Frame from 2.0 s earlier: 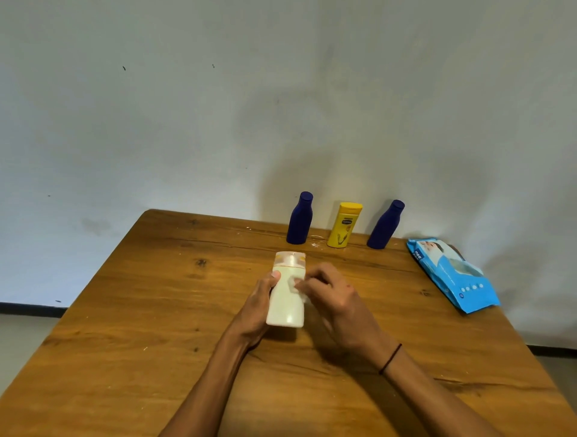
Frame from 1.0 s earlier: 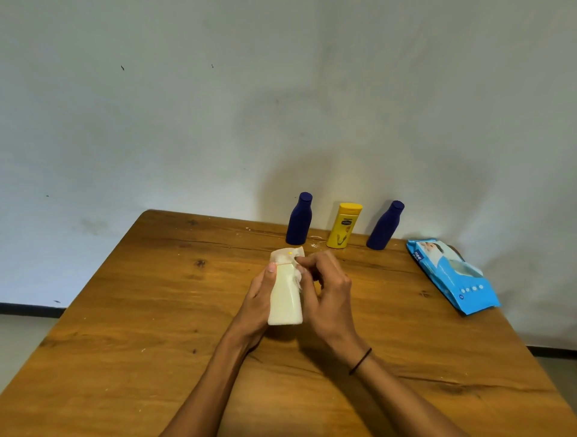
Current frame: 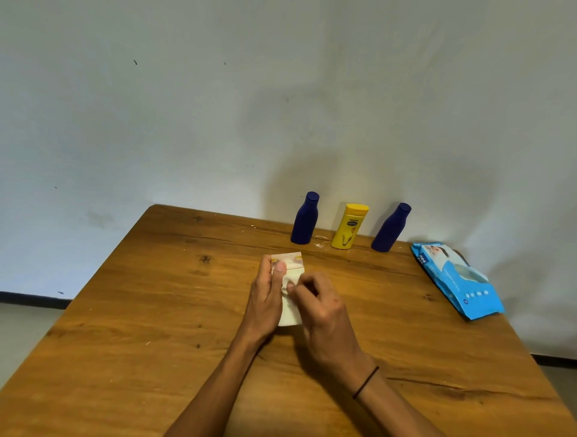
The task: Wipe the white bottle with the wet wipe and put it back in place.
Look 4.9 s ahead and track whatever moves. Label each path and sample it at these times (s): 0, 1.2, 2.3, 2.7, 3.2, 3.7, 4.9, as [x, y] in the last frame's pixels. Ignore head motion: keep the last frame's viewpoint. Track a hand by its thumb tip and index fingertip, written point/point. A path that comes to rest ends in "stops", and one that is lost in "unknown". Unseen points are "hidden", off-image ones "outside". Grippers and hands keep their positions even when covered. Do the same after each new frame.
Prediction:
white bottle with clear cap: [288, 289] [276, 296] [282, 304] stops
crumpled white wet wipe: [288, 286] [282, 306] [284, 312] [278, 289] [279, 288] [274, 334] [275, 271]
left hand: [282, 262]/[287, 268] [263, 256]/[288, 260] [275, 257]/[299, 274] [276, 260]/[303, 284] [279, 257]/[306, 283] [289, 259]/[285, 278] [259, 259]/[303, 271]
right hand: [292, 299]/[290, 286] [288, 310]/[285, 306] [287, 323]/[287, 313] [281, 295]/[281, 288] [284, 298]/[284, 289] [283, 337]/[281, 330] [275, 293]/[277, 274]

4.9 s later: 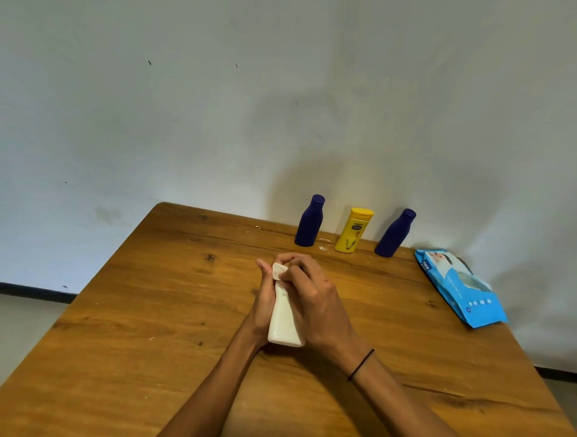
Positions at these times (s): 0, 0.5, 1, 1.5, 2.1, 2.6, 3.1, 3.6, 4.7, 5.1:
white bottle with clear cap: [285, 308] [281, 306] [278, 304] [276, 301] [277, 297] [274, 296] [277, 295] [277, 293] [279, 292] [277, 283]
crumpled white wet wipe: [279, 272] [268, 319] [270, 336] [284, 294] [269, 313] [297, 307] [299, 315] [299, 317] [282, 322] [291, 313]
right hand: [279, 294]/[281, 275] [274, 323]/[273, 318] [272, 345]/[272, 333] [283, 304]/[284, 290] [271, 324]/[270, 310] [297, 312]/[295, 303] [309, 297]/[283, 307] [307, 301]/[261, 325] [289, 304]/[280, 335] [280, 309]/[292, 308]

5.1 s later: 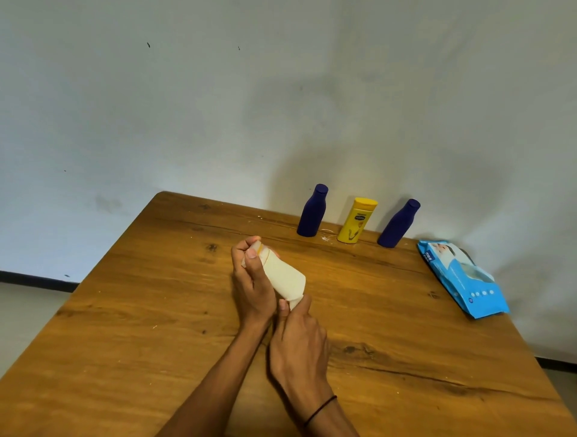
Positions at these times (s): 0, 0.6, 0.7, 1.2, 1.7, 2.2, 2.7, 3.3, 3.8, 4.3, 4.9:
white bottle with clear cap: [280, 273] [279, 272] [280, 272] [288, 282] [286, 289] [284, 290] [285, 289] [278, 284] [281, 286] [287, 292] [289, 294]
crumpled white wet wipe: [294, 303] [296, 303] [299, 299] [319, 292] [307, 303] [300, 318] [301, 313] [303, 308] [302, 319] [302, 305] [302, 309]
left hand: [251, 247]/[253, 241] [246, 245]/[254, 238] [249, 243]/[257, 237] [264, 245]/[277, 241] [271, 244]/[289, 248] [270, 244]/[291, 252] [269, 244]/[290, 251] [261, 240]/[281, 247] [265, 239]/[286, 249] [274, 247]/[294, 252] [278, 247]/[297, 253]
right hand: [284, 298]/[295, 298] [286, 294]/[279, 303] [288, 291]/[279, 303] [313, 283]/[281, 295] [293, 292]/[279, 301] [303, 282]/[275, 301] [310, 278]/[308, 293] [286, 321]/[306, 277] [308, 306]/[290, 315] [299, 288]/[291, 297] [305, 284]/[297, 295]

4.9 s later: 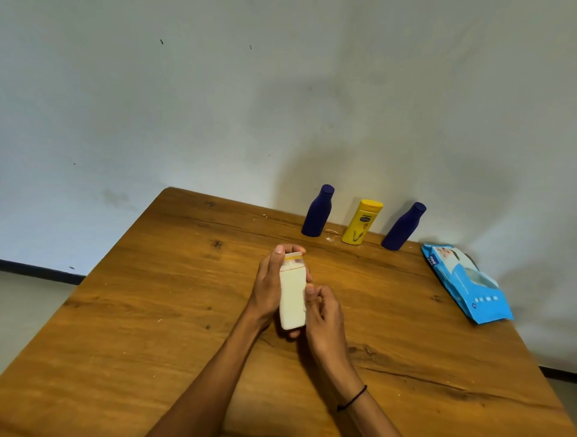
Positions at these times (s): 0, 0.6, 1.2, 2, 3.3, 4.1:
crumpled white wet wipe: [306, 307] [310, 293] [316, 276] [301, 302] [291, 293] [303, 277]
left hand: [283, 245]/[301, 252] [288, 248]/[305, 256] [298, 251]/[313, 258] [277, 245]/[294, 252] [276, 250]/[298, 254] [277, 251]/[294, 254]
right hand: [310, 283]/[300, 293] [302, 293]/[298, 284] [304, 268]/[309, 267] [300, 307]/[304, 296] [291, 300]/[295, 279] [302, 279]/[285, 289]

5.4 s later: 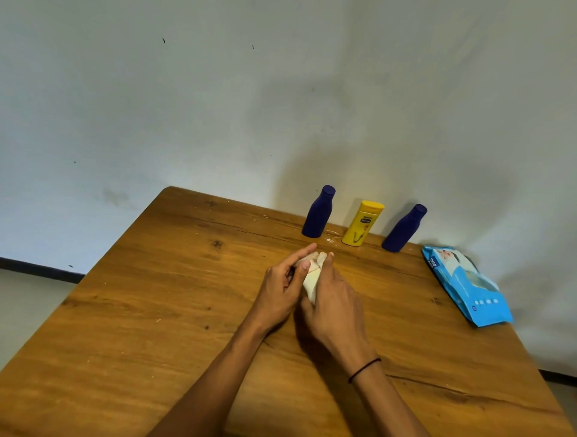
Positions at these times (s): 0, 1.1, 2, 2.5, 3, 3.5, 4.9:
white bottle with clear cap: [313, 282] [314, 280] [316, 278] [314, 274] [320, 278] [319, 272] [325, 270]
crumpled white wet wipe: [320, 259] [335, 277] [337, 272] [319, 289] [340, 270] [331, 297] [323, 264]
left hand: [308, 262]/[311, 243] [295, 256]/[299, 241] [297, 256]/[301, 250] [293, 252]/[296, 251] [299, 256]/[302, 249] [301, 258]/[294, 246] [317, 269]/[308, 261]
right hand: [303, 289]/[335, 244] [301, 294]/[325, 289] [333, 288]/[342, 261] [320, 311]/[320, 281] [342, 273]/[336, 267] [335, 277]/[322, 279] [334, 263]/[334, 255]

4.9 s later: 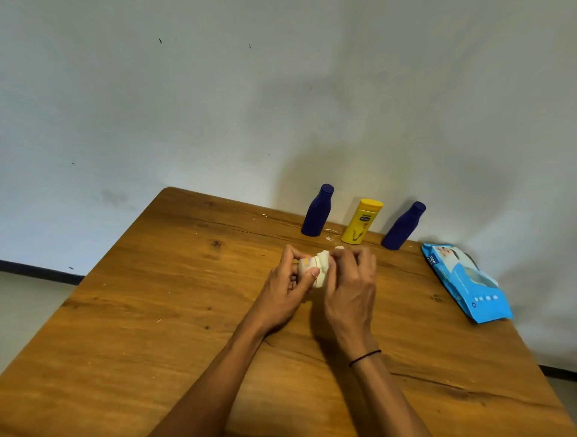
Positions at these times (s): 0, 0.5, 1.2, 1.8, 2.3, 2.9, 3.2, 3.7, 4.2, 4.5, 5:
white bottle with clear cap: [325, 268] [319, 277] [316, 288] [314, 275] [311, 281] [291, 268] [283, 260] [283, 254] [300, 256] [296, 259] [282, 242]
crumpled white wet wipe: [323, 262] [330, 270] [324, 263] [329, 247] [329, 249] [309, 272] [309, 283] [289, 293] [310, 273] [327, 260] [311, 264]
left hand: [316, 268]/[308, 260] [312, 265]/[313, 253] [304, 258]/[304, 237] [319, 268]/[315, 241] [314, 270]/[318, 254] [282, 248]/[282, 241] [272, 241]/[268, 234] [274, 242]/[267, 235] [295, 248]/[283, 236] [292, 246]/[278, 233] [282, 232]/[273, 216]
right hand: [333, 262]/[333, 253] [325, 272]/[327, 259] [308, 277]/[314, 259] [325, 256]/[318, 252] [331, 254]/[331, 249] [310, 276]/[304, 279] [312, 279]/[298, 284] [287, 291]/[277, 282] [312, 264]/[307, 269] [327, 263]/[327, 263] [314, 264]/[313, 259]

